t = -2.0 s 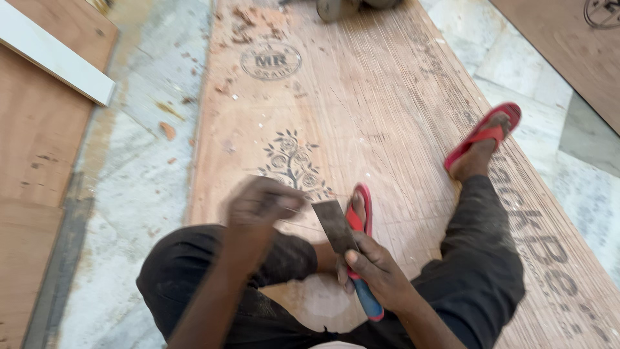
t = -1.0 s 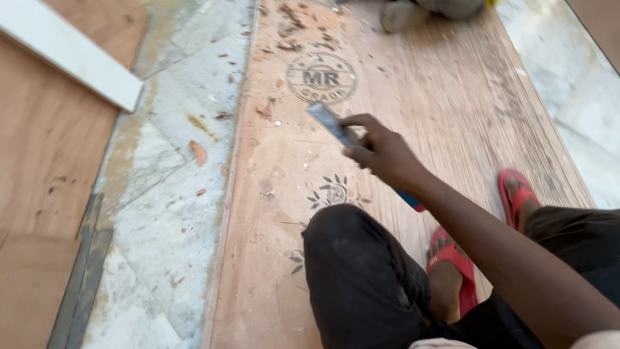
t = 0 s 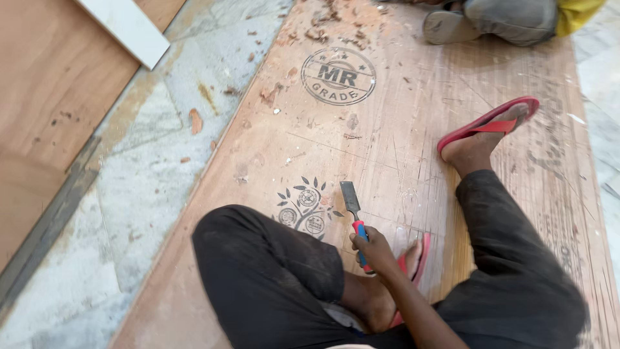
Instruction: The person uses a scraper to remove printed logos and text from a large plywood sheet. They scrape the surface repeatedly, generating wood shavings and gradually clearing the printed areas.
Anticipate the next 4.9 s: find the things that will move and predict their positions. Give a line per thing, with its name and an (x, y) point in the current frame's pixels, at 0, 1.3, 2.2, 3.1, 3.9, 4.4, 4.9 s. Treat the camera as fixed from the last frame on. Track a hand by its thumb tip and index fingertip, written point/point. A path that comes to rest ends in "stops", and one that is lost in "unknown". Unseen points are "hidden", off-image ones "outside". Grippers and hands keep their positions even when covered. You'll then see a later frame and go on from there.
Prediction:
chisel scraper with blue and red handle: (357, 224) (341, 218) (339, 221) (334, 224) (334, 224) (335, 228) (336, 230)
left hand: (314, 232)/(315, 219) (335, 211)/(343, 217) (334, 215)/(341, 224) (333, 222)/(338, 230) stops
right hand: (351, 236)/(354, 237) (351, 221)/(344, 213) (352, 227)/(343, 219) (353, 229)/(340, 220) stops

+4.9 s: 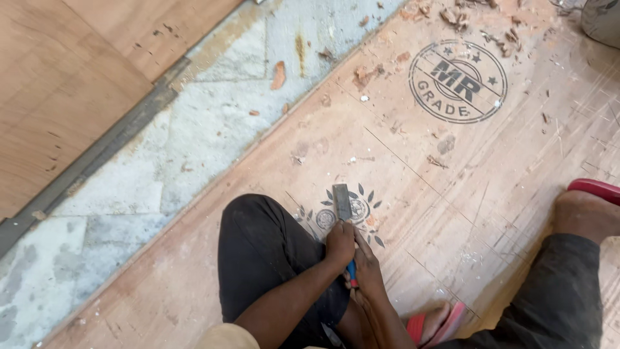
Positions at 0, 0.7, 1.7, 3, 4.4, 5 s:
chisel scraper with blue and red handle: (347, 233) (352, 239) (338, 230) (343, 239) (353, 222) (352, 229)
left hand: (348, 222)/(352, 230) (353, 223)/(354, 235) (340, 225)/(340, 230) (343, 226)/(339, 227) (359, 215)/(357, 214) (359, 216)/(354, 211)
right hand: (356, 247)/(352, 230) (362, 249)/(357, 234) (351, 245)/(344, 230) (354, 248)/(347, 233) (362, 235)/(361, 217) (364, 230)/(361, 211)

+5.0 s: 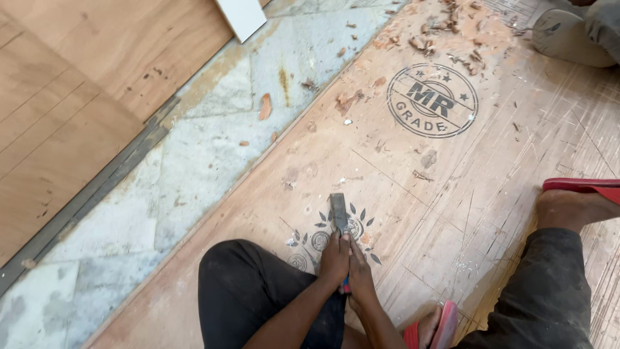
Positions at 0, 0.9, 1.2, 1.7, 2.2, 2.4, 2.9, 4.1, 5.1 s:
chisel scraper with blue and red handle: (342, 240) (341, 228) (342, 230) (343, 220) (341, 224) (342, 231) (341, 238) (343, 226) (345, 230)

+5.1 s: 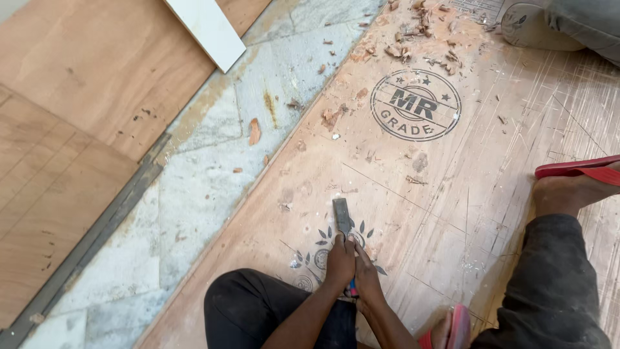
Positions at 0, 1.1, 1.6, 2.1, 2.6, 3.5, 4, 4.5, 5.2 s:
chisel scraper with blue and red handle: (347, 245) (347, 237) (350, 246) (351, 249) (356, 239) (357, 225) (360, 236) (359, 235) (358, 221)
left hand: (350, 236)/(346, 239) (350, 232)/(350, 237) (354, 234)/(350, 235) (355, 235)/(347, 232) (359, 224)/(352, 222) stops
right hand: (354, 258)/(353, 243) (358, 250)/(355, 236) (359, 253)/(355, 240) (362, 253)/(358, 242) (364, 243)/(361, 226) (369, 240)/(364, 230) stops

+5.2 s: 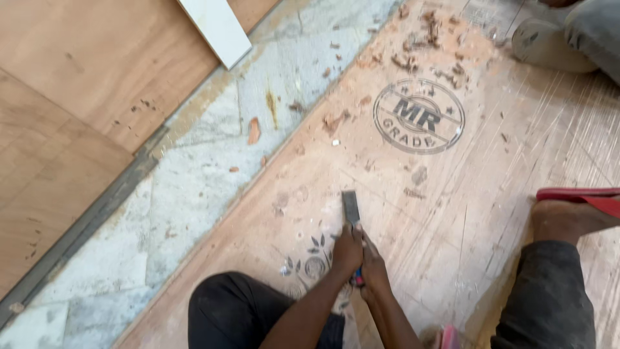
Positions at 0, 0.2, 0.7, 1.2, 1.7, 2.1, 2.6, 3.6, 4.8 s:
chisel scraper with blue and red handle: (354, 236) (351, 254) (350, 257) (353, 246) (352, 252) (354, 244) (354, 207) (363, 200) (365, 196)
left hand: (357, 239)/(349, 238) (356, 240)/(350, 238) (355, 243)/(351, 244) (357, 242)/(349, 241) (357, 236)/(347, 233) (357, 240)/(353, 242) (359, 197)/(354, 204) (365, 202)/(366, 207) (366, 202)/(363, 202)
right hand: (365, 253)/(357, 246) (363, 257)/(359, 246) (363, 261)/(358, 252) (365, 262)/(358, 254) (366, 255)/(358, 245) (367, 258)/(359, 245) (365, 213)/(358, 205) (372, 217)/(369, 205) (376, 214)/(371, 204)

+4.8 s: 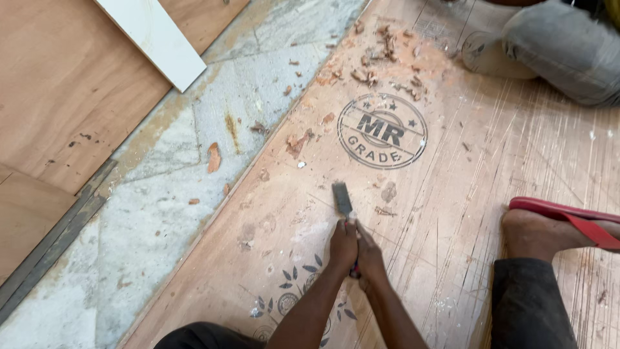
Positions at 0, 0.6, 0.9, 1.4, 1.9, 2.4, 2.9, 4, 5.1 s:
chisel scraper with blue and red handle: (349, 226) (349, 225) (349, 232) (350, 246) (349, 224) (337, 299) (314, 308) (326, 320) outside
left hand: (350, 232)/(347, 231) (350, 228)/(349, 229) (352, 239)/(351, 238) (352, 230)/(353, 233) (351, 222)/(350, 227) (343, 294)/(342, 297) (320, 314)/(326, 324) (334, 344)/(326, 329) (201, 298)/(175, 279)
right hand: (362, 246)/(356, 234) (362, 243)/(356, 231) (365, 249)/(357, 236) (367, 247)/(358, 235) (361, 238)/(356, 225) (344, 315)/(345, 296) outside/(326, 312) outside/(342, 325) outside

